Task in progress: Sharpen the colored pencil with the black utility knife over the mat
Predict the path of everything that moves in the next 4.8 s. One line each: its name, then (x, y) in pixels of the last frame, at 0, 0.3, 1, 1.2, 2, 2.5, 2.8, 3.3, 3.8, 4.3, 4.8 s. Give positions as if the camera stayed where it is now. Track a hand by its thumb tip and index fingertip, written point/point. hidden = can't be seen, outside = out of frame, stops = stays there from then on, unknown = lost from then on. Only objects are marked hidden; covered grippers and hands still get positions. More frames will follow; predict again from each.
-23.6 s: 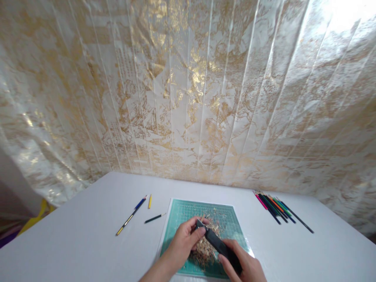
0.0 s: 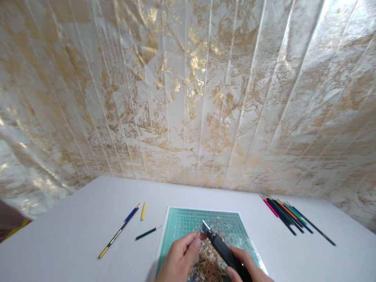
black utility knife: hidden (229, 249) (254, 259) (266, 267) (258, 246) (259, 247) (257, 248) (258, 251) (256, 251) stops
short light blue colored pencil: (192, 244) (197, 244) (194, 244) (183, 250) outside (220, 248) (189, 238) (176, 258) (177, 265) (174, 269) outside
left hand: (201, 237)/(205, 251) (206, 242)/(212, 245) (202, 227)/(205, 224) (190, 231)/(198, 231) outside (223, 261)/(227, 261) (201, 239)/(199, 250) (182, 272)/(190, 260) (182, 278)/(183, 278) (181, 275)/(184, 275) outside

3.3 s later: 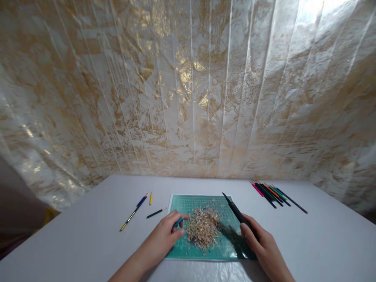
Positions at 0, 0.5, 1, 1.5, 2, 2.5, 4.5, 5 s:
short light blue colored pencil: (178, 223) (179, 230) (177, 232) (194, 271) (187, 267) (189, 222) (147, 241) (167, 214)
left hand: (183, 231)/(188, 225) (183, 238)/(184, 238) (182, 235)/(184, 236) outside outside (195, 226)/(195, 232) (138, 241)/(162, 228) (173, 222)/(176, 222)

